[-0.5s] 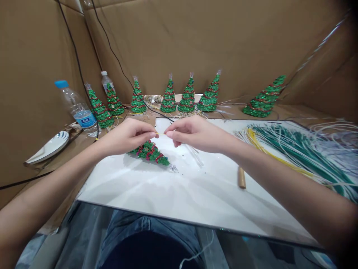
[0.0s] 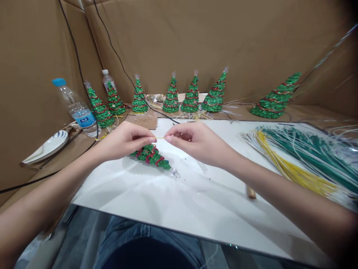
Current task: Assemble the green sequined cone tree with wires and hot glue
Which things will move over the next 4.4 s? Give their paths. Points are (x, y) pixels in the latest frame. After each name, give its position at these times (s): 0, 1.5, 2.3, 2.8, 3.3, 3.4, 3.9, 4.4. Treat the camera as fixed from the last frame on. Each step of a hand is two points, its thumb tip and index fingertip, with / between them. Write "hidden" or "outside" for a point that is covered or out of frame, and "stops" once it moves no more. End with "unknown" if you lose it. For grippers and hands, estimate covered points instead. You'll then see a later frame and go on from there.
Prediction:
green sequined cone tree: (150, 155) (141, 146) (136, 145) (139, 147) stops
single yellow wire: (160, 138) (154, 152) (145, 150) (155, 159) (151, 158) (151, 158) (153, 160) (160, 161)
left hand: (155, 140)/(153, 148) (136, 131)/(136, 132) (131, 125)/(139, 139) (129, 128)/(141, 138) (131, 130)/(141, 142) (130, 130)/(142, 142) (128, 127)/(142, 140) (126, 124)/(139, 139)
right hand: (167, 139)/(167, 145) (160, 151)/(161, 156) (152, 157)/(152, 161) (165, 162)/(167, 165) (153, 158)/(154, 162) (156, 161)/(158, 162) (157, 159)/(161, 164) (170, 162)/(172, 167)

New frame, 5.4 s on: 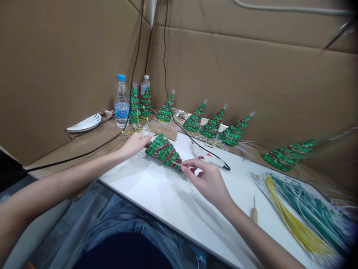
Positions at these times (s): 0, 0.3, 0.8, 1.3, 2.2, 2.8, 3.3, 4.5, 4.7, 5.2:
left hand: (154, 135)/(151, 147) (151, 138)/(151, 143) (146, 143)/(145, 139) (140, 151)/(140, 150) (150, 153)/(145, 157) (149, 153)/(147, 155) (152, 153)/(151, 156) (157, 156)/(156, 155) (156, 154)/(155, 155) (157, 154)/(152, 157)
right hand: (185, 166)/(181, 168) (185, 167)/(180, 167) (180, 163)/(176, 162) (177, 162)/(176, 164) (180, 164)/(177, 162) (178, 161)/(175, 162) (178, 160)/(174, 162) (175, 158)/(173, 148) (175, 158)/(173, 148) (185, 155)/(179, 148)

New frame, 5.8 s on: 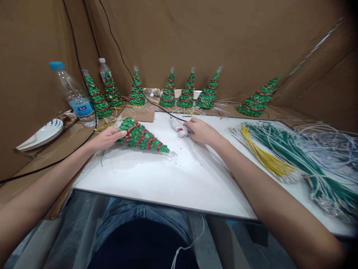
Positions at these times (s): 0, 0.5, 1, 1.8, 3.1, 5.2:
white hot glue gun: (182, 129) (188, 112) (175, 132) (171, 136) (171, 139) (174, 155)
right hand: (191, 133)/(183, 127) (182, 120)/(188, 119) (174, 134)/(183, 135) (174, 129)/(179, 133) (178, 129)/(180, 134) (176, 134)/(182, 141)

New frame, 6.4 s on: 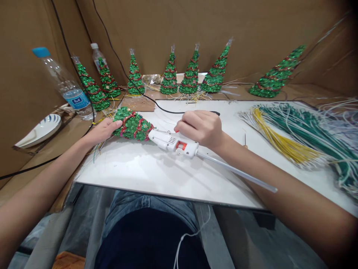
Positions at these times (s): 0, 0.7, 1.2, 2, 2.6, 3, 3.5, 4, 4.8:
white hot glue gun: (177, 143) (177, 121) (179, 130) (178, 119) (155, 121) stops
wooden-handled awl: (245, 146) (245, 146) (245, 146) (245, 146) (245, 146) (245, 146) (245, 146) (245, 146) (235, 162)
left hand: (122, 123)/(112, 131) (124, 125)/(116, 133) (124, 123)/(116, 133) (125, 123)/(117, 134) (125, 124)/(124, 137) (125, 125)/(125, 138) (125, 126)/(125, 137) (126, 127)/(119, 138) (126, 126)/(120, 138)
right hand: (175, 121)/(182, 129) (174, 123)/(185, 122) (181, 111)/(189, 116) (192, 124)/(180, 114) (142, 132)/(138, 117) (144, 133)/(140, 118) (144, 133)/(139, 118) (165, 119)/(157, 117) (249, 160)/(241, 164)

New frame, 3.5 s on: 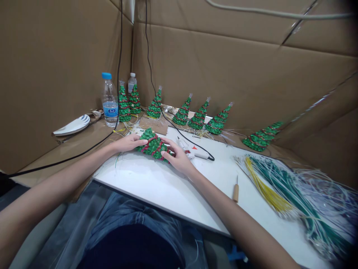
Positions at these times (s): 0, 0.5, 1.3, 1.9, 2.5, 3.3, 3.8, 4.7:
wooden-handled awl: (236, 189) (236, 189) (230, 197) (173, 129) (177, 135) (178, 138) (180, 133) (177, 134)
right hand: (162, 152)/(159, 139) (182, 146)/(174, 142) (240, 199)/(234, 201) (167, 129)/(170, 133) (173, 136)/(172, 139) (172, 139)/(171, 141) (174, 133)/(173, 137) (171, 135)/(171, 137)

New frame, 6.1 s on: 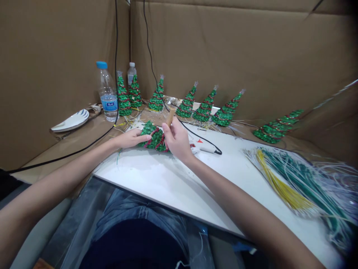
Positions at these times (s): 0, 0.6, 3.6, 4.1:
wooden-handled awl: (169, 122) (180, 124) (177, 122) (180, 120)
right hand: (164, 123)/(165, 128) (171, 120)/(176, 128) (169, 117)/(170, 130) (170, 114)/(169, 122)

